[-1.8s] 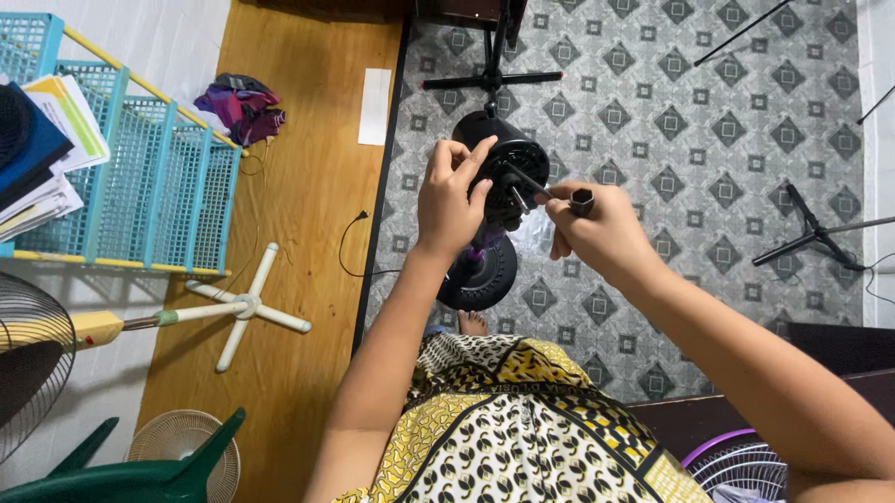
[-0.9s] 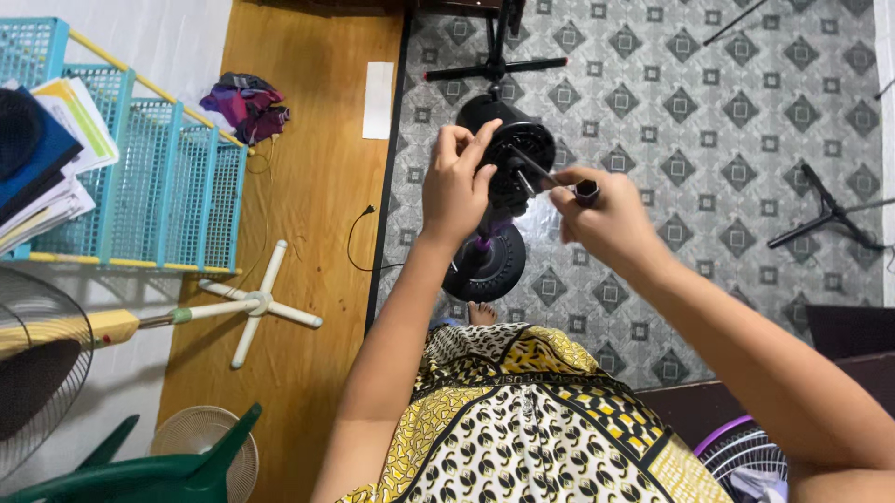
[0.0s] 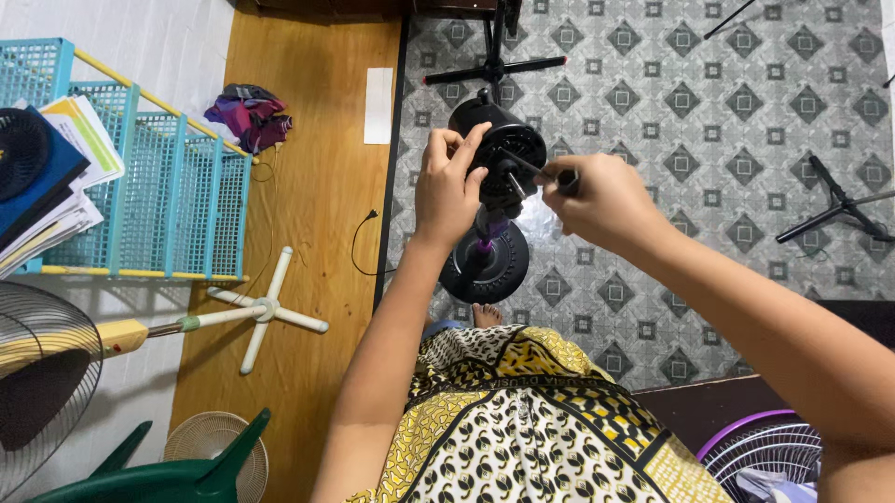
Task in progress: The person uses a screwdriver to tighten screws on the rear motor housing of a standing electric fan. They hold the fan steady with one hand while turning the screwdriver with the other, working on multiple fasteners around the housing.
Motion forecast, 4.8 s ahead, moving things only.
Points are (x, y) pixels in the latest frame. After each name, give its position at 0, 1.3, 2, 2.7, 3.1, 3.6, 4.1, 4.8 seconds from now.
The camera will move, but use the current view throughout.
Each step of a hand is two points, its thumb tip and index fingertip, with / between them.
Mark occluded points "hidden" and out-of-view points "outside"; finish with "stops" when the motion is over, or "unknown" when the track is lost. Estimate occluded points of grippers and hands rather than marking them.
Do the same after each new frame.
black T-handle screwdriver: (557, 179) (515, 174) (549, 187) (543, 188) (524, 174) (541, 186) (556, 207) (525, 176)
left hand: (483, 171)/(485, 125) (483, 173)/(486, 126) (482, 173)/(485, 124) (507, 178)/(520, 151) (503, 160)/(510, 144) (508, 158)/(507, 145) (490, 161)/(504, 131) (508, 172)/(519, 147)
right hand: (546, 195)/(541, 188) (543, 203)/(550, 191) (542, 204)/(543, 195) (542, 184)/(546, 168) (515, 193)/(523, 155) (568, 188)/(547, 159) (551, 195)/(552, 183) (515, 225)/(522, 216)

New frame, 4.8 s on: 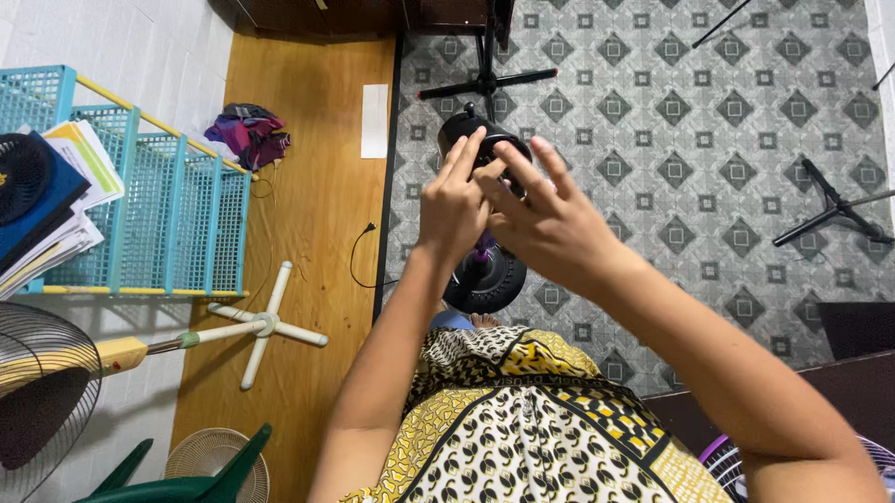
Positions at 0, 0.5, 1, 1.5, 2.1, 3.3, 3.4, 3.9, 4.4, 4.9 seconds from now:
black T-handle screwdriver: (509, 182) (506, 214) (499, 201) (522, 201) (528, 200) (519, 208) (523, 194) (498, 183) (523, 205) (529, 188)
left hand: (494, 179)/(503, 154) (498, 172)/(490, 161) (485, 171)/(470, 131) (482, 170)/(467, 132) (481, 173)/(463, 152) (480, 172)/(465, 141) (479, 173)/(465, 140) (486, 175)/(491, 151) (485, 176)/(487, 159) (485, 172)/(485, 159)
right hand: (502, 229)/(508, 221) (505, 226)/(534, 167) (514, 221)/(514, 184) (530, 231)/(496, 199) (505, 236)/(517, 200) (537, 230)/(505, 201) (529, 234)/(509, 202) (532, 208)/(510, 185) (535, 229)/(504, 205) (513, 225)/(518, 206)

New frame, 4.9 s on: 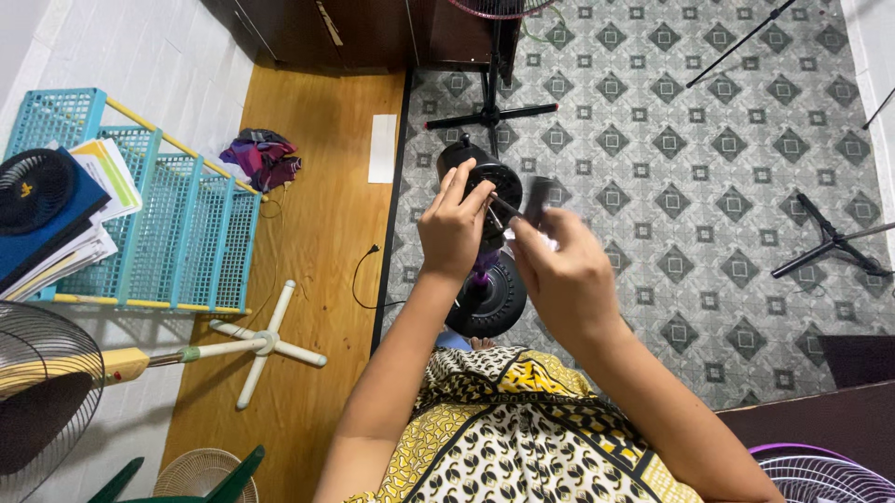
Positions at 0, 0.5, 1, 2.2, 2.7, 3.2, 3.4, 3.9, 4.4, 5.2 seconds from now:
black T-handle screwdriver: (531, 212) (501, 219) (519, 239) (557, 205) (517, 200) (551, 202) (529, 226) (543, 213) (513, 199) (513, 199)
left hand: (489, 197)/(490, 185) (485, 200)/(482, 181) (484, 199)/(476, 171) (486, 197)/(478, 163) stops
right hand: (515, 247)/(521, 230) (517, 249)/(508, 233) (531, 242)/(525, 225) (534, 212)/(533, 225) (551, 222)/(555, 215) (532, 212)/(525, 221) (542, 229)/(544, 217) (532, 223)/(524, 218) (542, 218)/(547, 210) (548, 221)/(550, 213)

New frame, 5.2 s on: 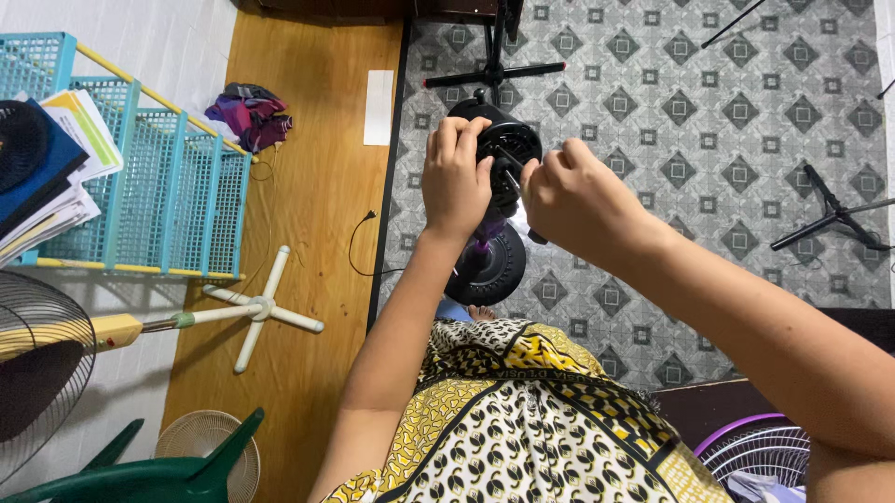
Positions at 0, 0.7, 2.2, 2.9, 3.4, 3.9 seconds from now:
black T-handle screwdriver: (520, 166) (522, 196) (527, 197) (535, 205) (541, 196) (543, 180)
left hand: (491, 159)/(484, 121) (503, 159)/(508, 140) (499, 167)/(484, 143) (501, 163)/(490, 154) (506, 160)/(483, 157) (503, 161)/(483, 156)
right hand: (557, 190)/(560, 182) (547, 179)/(518, 148) (555, 201)/(542, 190) (534, 224)/(525, 210) (549, 222)/(522, 194) (531, 219)/(529, 195)

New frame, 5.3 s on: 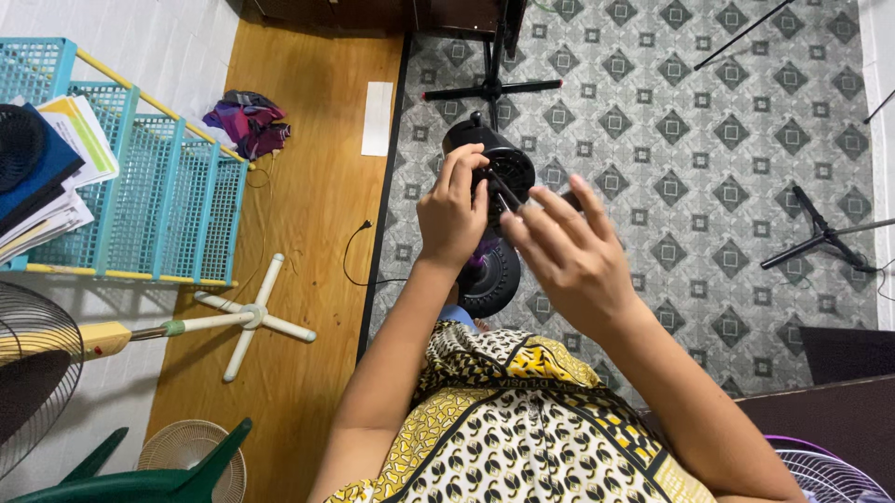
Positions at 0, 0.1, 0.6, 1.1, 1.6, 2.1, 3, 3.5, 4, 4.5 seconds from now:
black T-handle screwdriver: (526, 210) (514, 205) (564, 214) (516, 191) (575, 205) (527, 193) (578, 222) (560, 223) (517, 191) (573, 209)
left hand: (484, 181)/(481, 163) (485, 179)/(482, 159) (488, 183)/(481, 148) stops
right hand: (524, 240)/(511, 216) (518, 250)/(507, 231) (547, 213)/(537, 206) (553, 220)/(541, 198) (546, 210)/(548, 211) (558, 211)/(548, 193) (555, 218)/(548, 219) (541, 215)/(543, 210) (547, 220)/(530, 189) (556, 212)/(551, 212)

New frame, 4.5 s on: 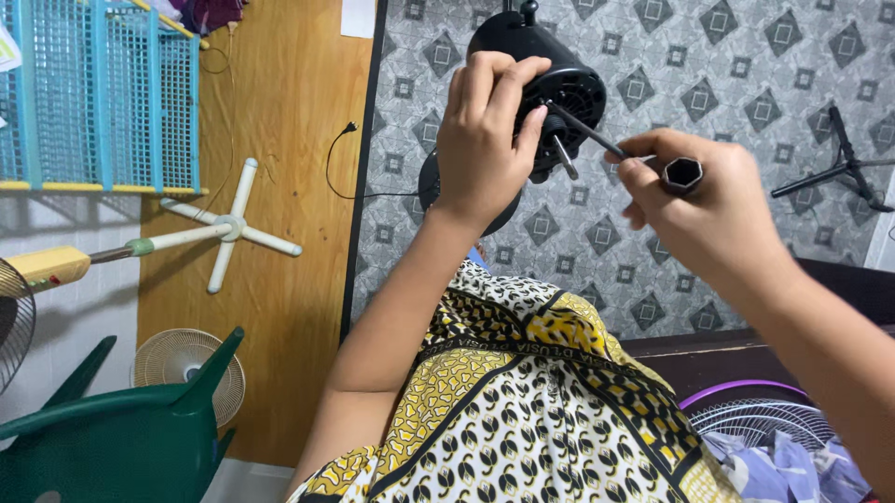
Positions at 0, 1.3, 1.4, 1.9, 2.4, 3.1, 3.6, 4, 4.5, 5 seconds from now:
black T-handle screwdriver: (649, 165) (590, 187) (608, 191) (643, 181) (595, 205) (602, 208) (613, 210) (649, 171) (576, 143) (538, 204)
left hand: (542, 108)/(541, 63) (553, 114)/(563, 94) (551, 112)/(561, 93) (551, 111)/(565, 84) (538, 107)/(546, 78) (541, 111)/(563, 89) (546, 116)/(568, 87) (533, 110)/(545, 75) (544, 120)/(557, 103) (532, 130)/(542, 114)
right hand: (625, 168)/(614, 165) (599, 198)/(593, 151) (598, 229)/(615, 129) (628, 177)/(606, 150) (617, 187)/(602, 156) (575, 228)/(594, 159) (627, 175)/(602, 143) (624, 166)/(610, 135) (608, 197)/(590, 154) (535, 232)/(539, 192)

